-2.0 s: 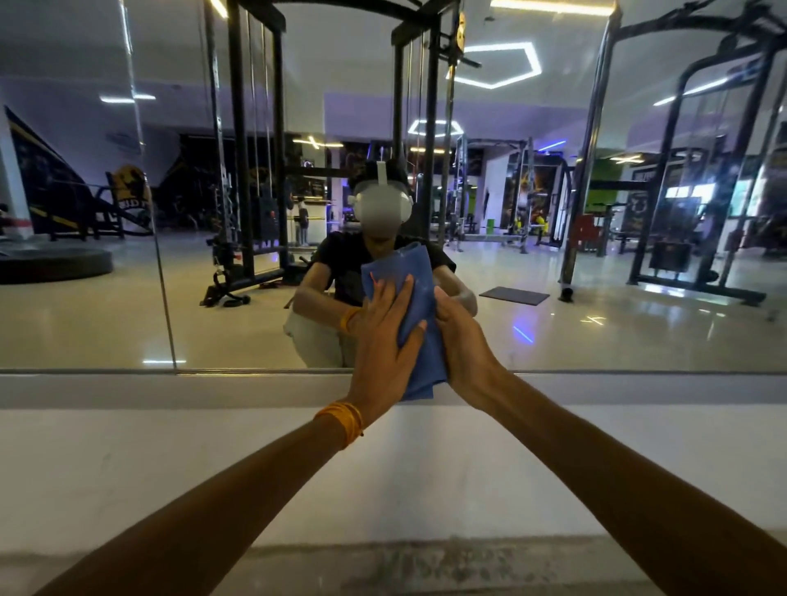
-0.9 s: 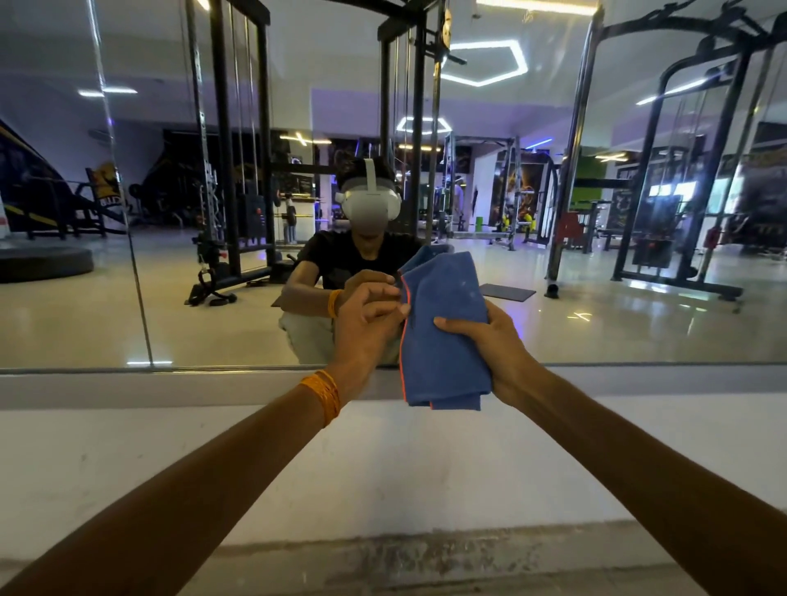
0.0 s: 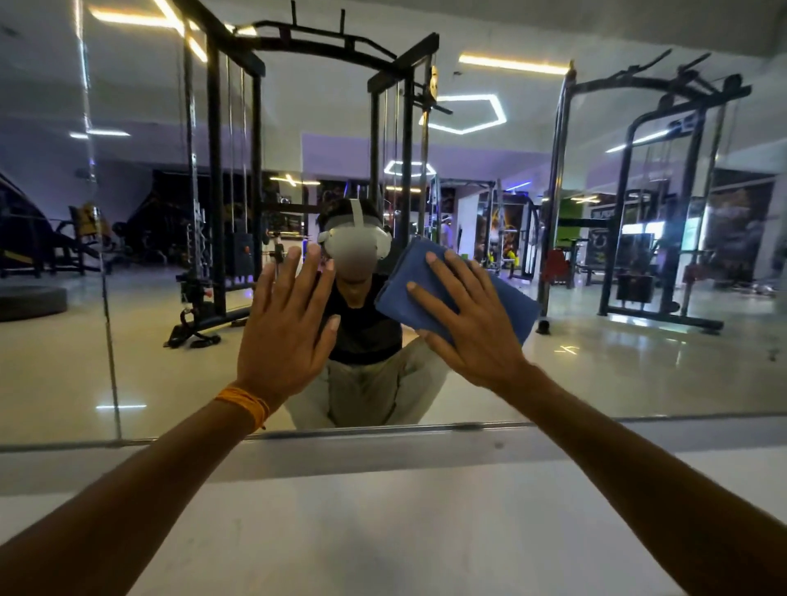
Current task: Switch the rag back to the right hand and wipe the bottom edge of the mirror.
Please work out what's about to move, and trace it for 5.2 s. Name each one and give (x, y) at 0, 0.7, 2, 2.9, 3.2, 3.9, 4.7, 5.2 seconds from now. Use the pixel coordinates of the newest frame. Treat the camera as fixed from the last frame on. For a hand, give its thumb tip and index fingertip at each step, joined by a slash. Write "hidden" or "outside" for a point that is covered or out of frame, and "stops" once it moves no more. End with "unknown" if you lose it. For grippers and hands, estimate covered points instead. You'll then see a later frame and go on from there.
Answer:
folded blue rag: (455, 299) (481, 304) (345, 261) (437, 179) (424, 156) (496, 50) (386, 38) outside
left hand: (333, 312)/(320, 258) (336, 316)/(322, 262) (197, 238)/(171, 177) (279, 187)/(260, 121) (294, 135)/(269, 66) (286, 122)/(264, 52) (218, 63)/outside (193, 81)/outside
right hand: (419, 321)/(415, 277) (448, 327)/(439, 287) (326, 278)/(283, 248) (407, 204)/(400, 147) (388, 184)/(379, 134) (459, 37)/outside (348, 57)/(332, 6) outside

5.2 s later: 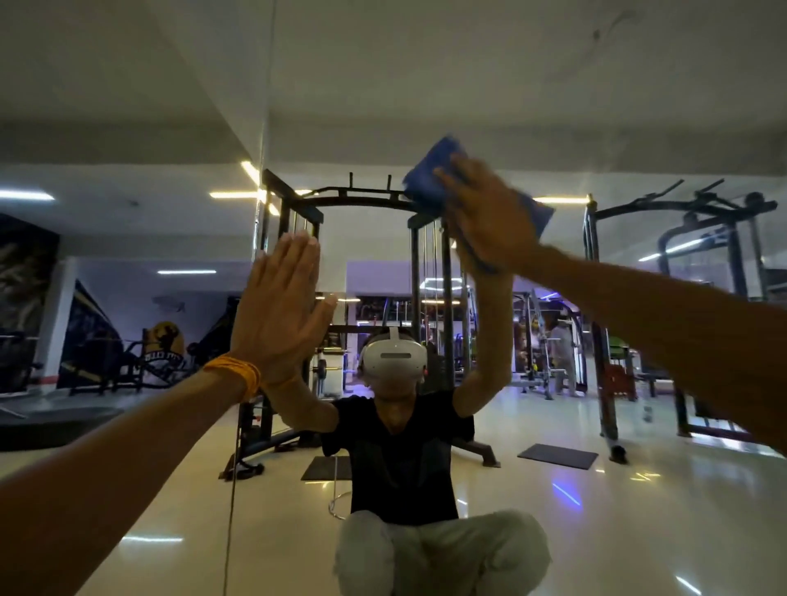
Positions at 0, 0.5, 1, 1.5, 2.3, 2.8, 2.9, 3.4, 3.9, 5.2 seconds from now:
folded blue rag: (477, 204) (405, 222) (371, 178) (480, 320) (647, 525) (717, 580) (736, 590) outside outside (610, 360)
left hand: (332, 296)/(307, 240) (267, 339)/(242, 285) (257, 349)/(233, 298) (259, 390)/(230, 340) (466, 509)/(441, 447) (470, 540)/(449, 478) (470, 547)/(448, 485) (418, 589)/(409, 520) outside/(373, 535) (428, 431)/(410, 373)
right hand: (431, 219)/(425, 182) (377, 234)/(367, 189) (334, 186)/(331, 146) (445, 323)/(453, 281) (601, 532)/(622, 486) outside/(685, 544) outside/(705, 541) outside outside (577, 352)/(592, 313)

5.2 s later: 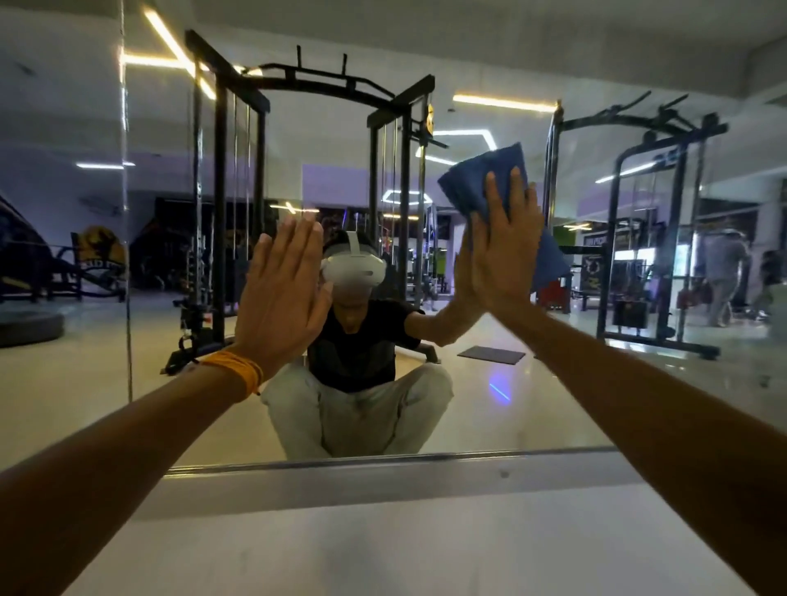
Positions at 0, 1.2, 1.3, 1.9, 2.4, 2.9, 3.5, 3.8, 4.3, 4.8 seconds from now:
folded blue rag: (504, 219) (499, 409) (481, 447) (450, 473) (422, 479) (363, 480) (279, 482) (430, 483) (465, 477) (440, 485)
left hand: (328, 280)/(310, 225) (321, 424)/(313, 371) (321, 449)/(313, 395) (337, 470)/(316, 414) (318, 466)/(305, 414) (225, 471)/(212, 416) (151, 482)/(134, 429) (191, 485)/(178, 426) (207, 482)/(193, 421) (219, 482)/(194, 423)
right hand: (475, 209)/(495, 173) (479, 427)/(471, 387) (459, 471)/(444, 429) (418, 494)/(424, 445) (387, 499)/(389, 457) (329, 507)/(318, 463) (248, 514)/(231, 475) (410, 482)/(436, 445) (450, 472)/(475, 438) (417, 491)/(437, 448)

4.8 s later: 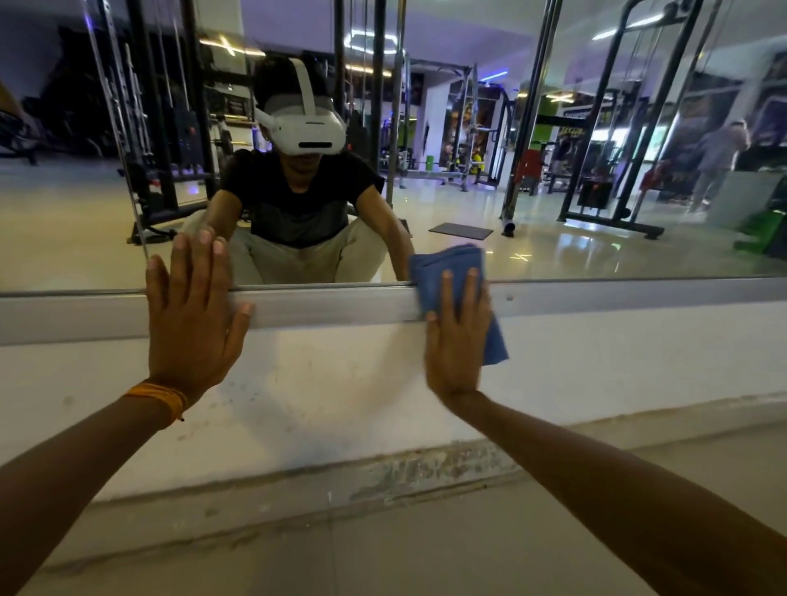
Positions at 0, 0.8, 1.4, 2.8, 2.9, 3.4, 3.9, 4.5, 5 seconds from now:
folded blue rag: (457, 304) (349, 305) (371, 302) (252, 302) (300, 298) (263, 297) (232, 299) (261, 301) (183, 307)
left hand: (250, 298)/(214, 241) (174, 296)/(142, 237) (119, 299)/(91, 236) (64, 292)/(33, 228) (57, 293)/(26, 229) (8, 298)/outside outside outside outside
right hand: (436, 309)/(456, 273) (323, 321)/(333, 279) (347, 321)/(353, 279) (234, 322)/(242, 274) (284, 313)/(298, 267) (250, 321)/(252, 274) (219, 329)/(208, 283) (234, 326)/(242, 279) (159, 338)/(148, 289)

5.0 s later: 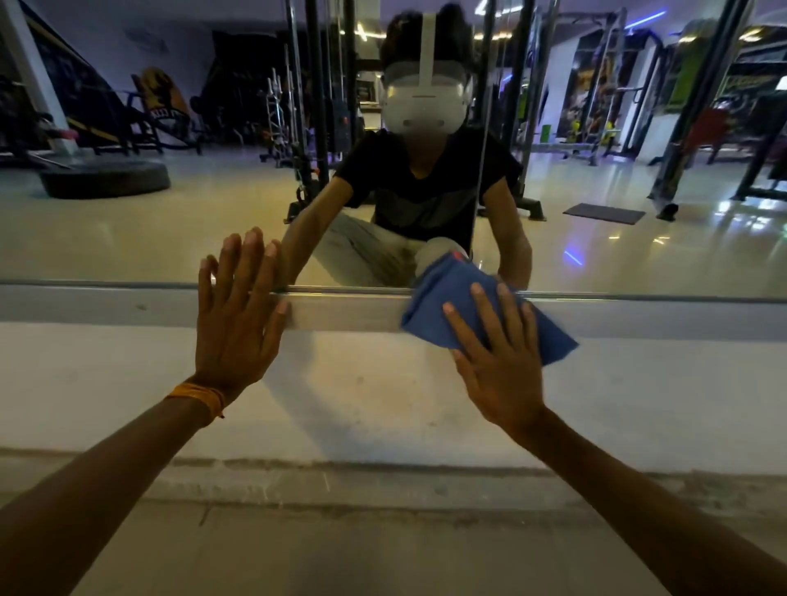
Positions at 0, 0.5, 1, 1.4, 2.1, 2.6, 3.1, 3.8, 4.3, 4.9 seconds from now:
folded blue rag: (484, 313) (488, 311) (446, 301) (391, 303) (370, 301) (338, 303) (316, 306) (290, 299) (306, 299) (381, 294)
left hand: (281, 297)/(262, 244) (270, 277)/(245, 218) (266, 283)/(248, 225) (262, 288)/(251, 233) (165, 289)/(155, 238) (158, 296)/(150, 245) (127, 269)/(96, 211) (130, 275)/(93, 212) (127, 273)/(95, 213) (133, 274)/(98, 214)
right hand: (452, 339)/(459, 295) (453, 339)/(458, 294) (413, 332)/(409, 285) (368, 335)/(357, 289) (333, 318)/(359, 277) (303, 319)/(324, 283) (273, 329)/(291, 283) (259, 330)/(252, 285) (275, 325)/(277, 279) (358, 305)/(394, 272)

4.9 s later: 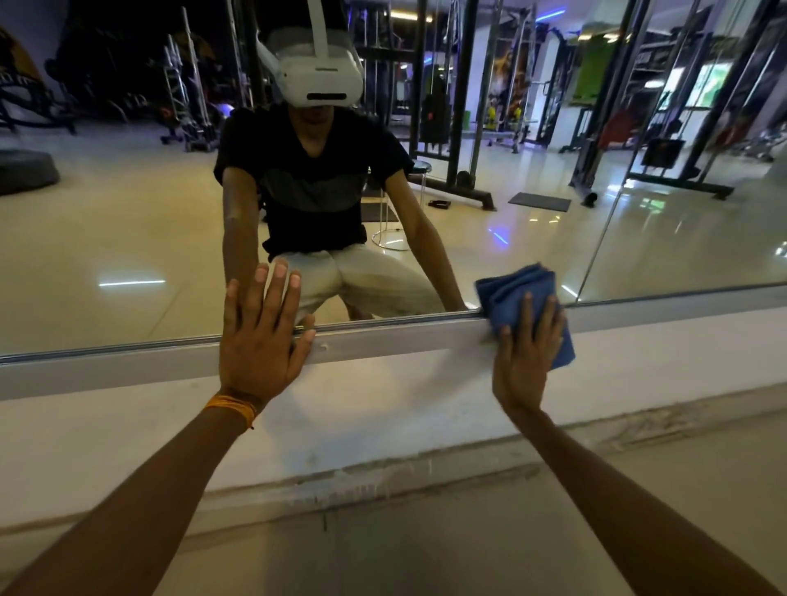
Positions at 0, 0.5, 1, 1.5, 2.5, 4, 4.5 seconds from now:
folded blue rag: (525, 315) (496, 322) (455, 331) (420, 338) (373, 343) (336, 349) (269, 349)
left hand: (313, 321)/(290, 272) (311, 322)/(290, 271) (210, 326)/(175, 274) (197, 340)/(155, 290) (201, 338)/(155, 290) (155, 344)/(124, 292) (109, 345)/(80, 295)
right hand: (507, 325)/(531, 296) (469, 340)/(488, 304) (424, 352)/(434, 313) (396, 374)/(391, 335) (352, 374)/(337, 341) (297, 377)/(306, 336) (226, 385)/(233, 341)

